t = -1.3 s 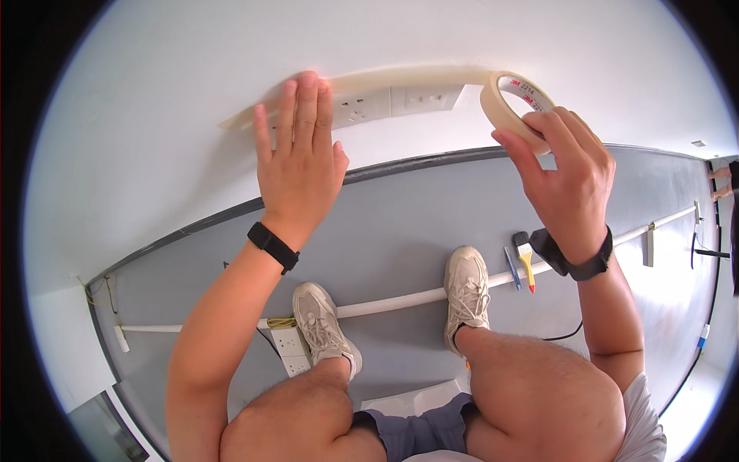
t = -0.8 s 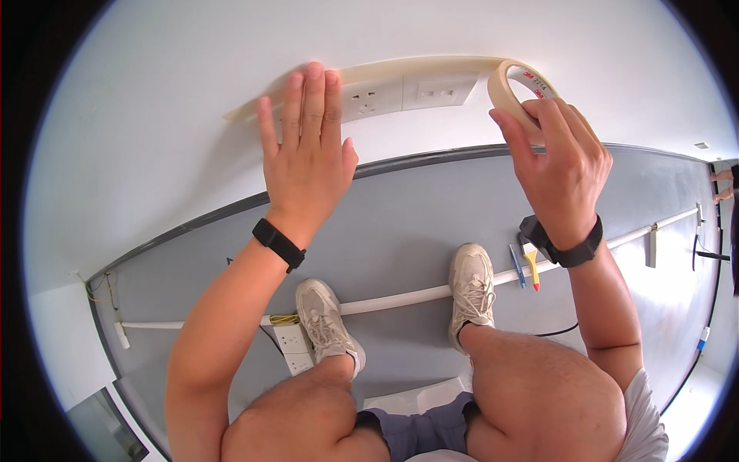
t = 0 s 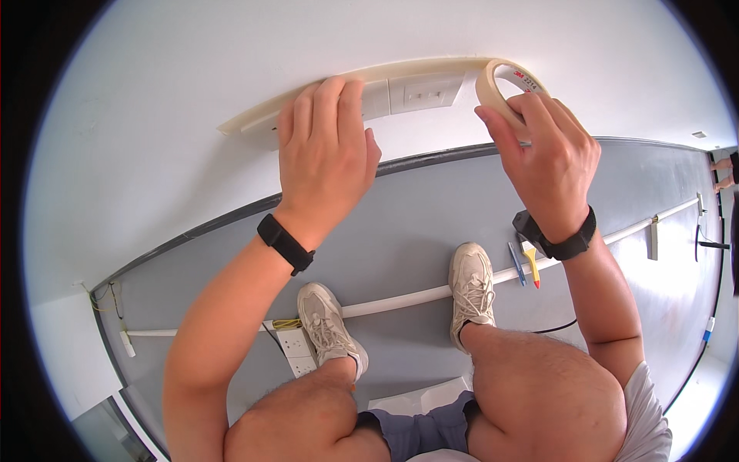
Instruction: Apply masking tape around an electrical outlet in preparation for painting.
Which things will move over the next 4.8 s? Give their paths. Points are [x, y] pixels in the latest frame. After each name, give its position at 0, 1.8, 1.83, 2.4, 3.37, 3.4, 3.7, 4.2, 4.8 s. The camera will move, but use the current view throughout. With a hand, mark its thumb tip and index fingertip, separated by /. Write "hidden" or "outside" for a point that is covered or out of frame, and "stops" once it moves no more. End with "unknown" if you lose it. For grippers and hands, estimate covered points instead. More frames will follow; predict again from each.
left hand: [362, 128]/[364, 79] [292, 112]/[301, 102] [281, 114]/[290, 106] [229, 174]/[224, 155] [402, 115]/[417, 94] [395, 116]/[411, 93] [324, 146]/[341, 96] [270, 178]/[248, 129] [408, 136]/[446, 91]

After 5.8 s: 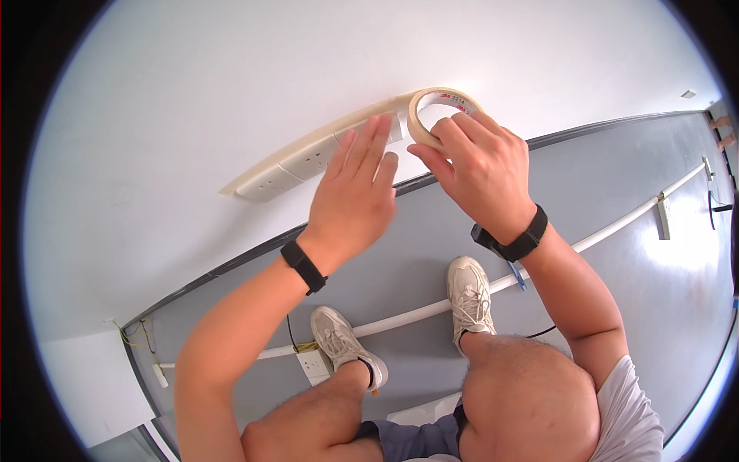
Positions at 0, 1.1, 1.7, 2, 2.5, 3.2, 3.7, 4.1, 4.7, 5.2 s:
blue craft knife: [517, 275] [517, 275] [517, 275] [517, 275] [510, 261] [471, 204] [410, 128] [413, 115] [409, 119] hidden
left hand: [384, 184]/[386, 159] [285, 228]/[266, 189] [422, 149]/[437, 127] [429, 142]/[429, 133] [439, 154]/[431, 141] [451, 155]/[441, 147] [454, 149]/[444, 141] [443, 151]/[437, 140] [451, 155]/[434, 140] [455, 154]/[439, 143]
right hand: [419, 146]/[449, 146] [420, 144]/[447, 141] [433, 142]/[457, 136] [470, 158]/[493, 142] [513, 268]/[518, 263] [418, 201]/[415, 183] [409, 171]/[413, 162] [415, 156]/[416, 155] [401, 167]/[406, 148] unknown

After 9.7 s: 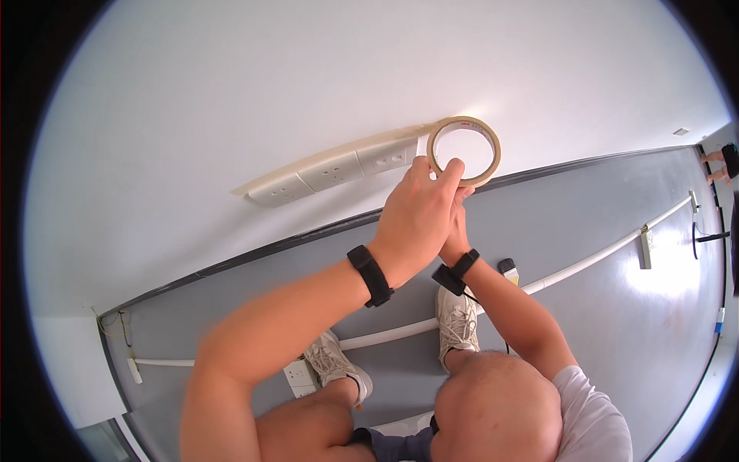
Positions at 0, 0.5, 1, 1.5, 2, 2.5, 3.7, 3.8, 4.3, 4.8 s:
roll of beige masking tape: [464, 151] [463, 155] [461, 154] [467, 151] [465, 157] [532, 163] [477, 248] [482, 236] [421, 255] [434, 253]
blue craft knife: hidden [483, 254] [489, 276] stops
left hand: [466, 189]/[454, 174] [463, 190]/[450, 174] [459, 188]/[446, 174] [448, 179]/[439, 164] [412, 130]/[386, 150] [413, 132]/[384, 154] [309, 269]/[295, 267] [296, 266]/[281, 265] [299, 300]/[287, 292] [301, 309]/[292, 301]
right hand: [419, 196]/[427, 181] [486, 259]/[487, 253] [487, 283]/[494, 280] [458, 191]/[474, 175] [448, 183]/[473, 187] [511, 167]/[528, 184] [485, 247]/[480, 242] [488, 236]/[489, 229] [434, 257]/[435, 247] [440, 265]/[444, 242]

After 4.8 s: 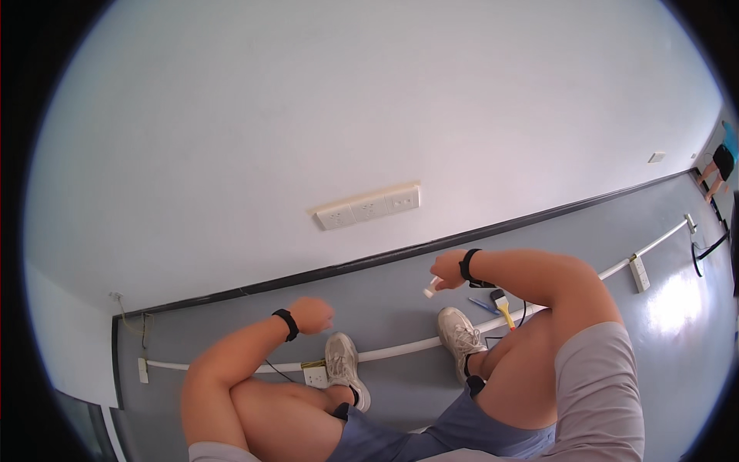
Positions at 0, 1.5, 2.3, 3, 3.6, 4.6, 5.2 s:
roll of beige masking tape: [436, 283] [335, 320] [321, 343] [338, 360] [350, 353] [351, 365] [351, 366]
blue craft knife: [483, 306] [483, 306] [483, 306] [469, 297] [422, 178] [426, 185] [437, 194]
left hand: [329, 320]/[322, 315] [327, 323]/[323, 320] [318, 349]/[310, 346] [335, 365]/[329, 361] [346, 360]/[340, 357] [344, 369]/[340, 364] [342, 371]/[341, 362]
right hand: [441, 292]/[444, 276] [444, 192]/[448, 190] [495, 307]/[499, 305] [478, 303]/[479, 297] [435, 179]/[432, 176] [446, 191]/[448, 189] [458, 197]/[464, 199]

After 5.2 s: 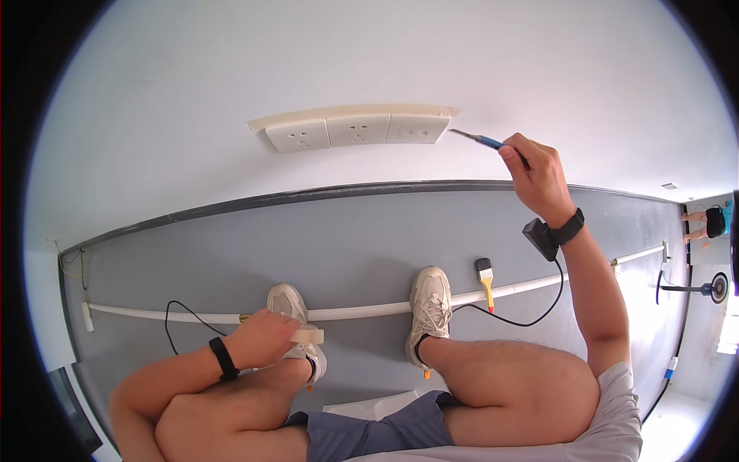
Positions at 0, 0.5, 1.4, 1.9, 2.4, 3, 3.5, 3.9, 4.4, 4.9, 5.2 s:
blue craft knife: [485, 141] [487, 126] [482, 109] [486, 107] [486, 108] [474, 107] [459, 107] [441, 104] [411, 102] [386, 102] [379, 103]
right hand: [502, 148]/[507, 153] [507, 128]/[510, 122] [503, 105]/[505, 100] [508, 102]/[510, 99] [507, 103]/[511, 100] [495, 103]/[497, 98] [483, 100]/[484, 95] [470, 94]/[467, 91] [452, 94]/[444, 95] [426, 89]/[420, 94] [420, 90]/[414, 93]

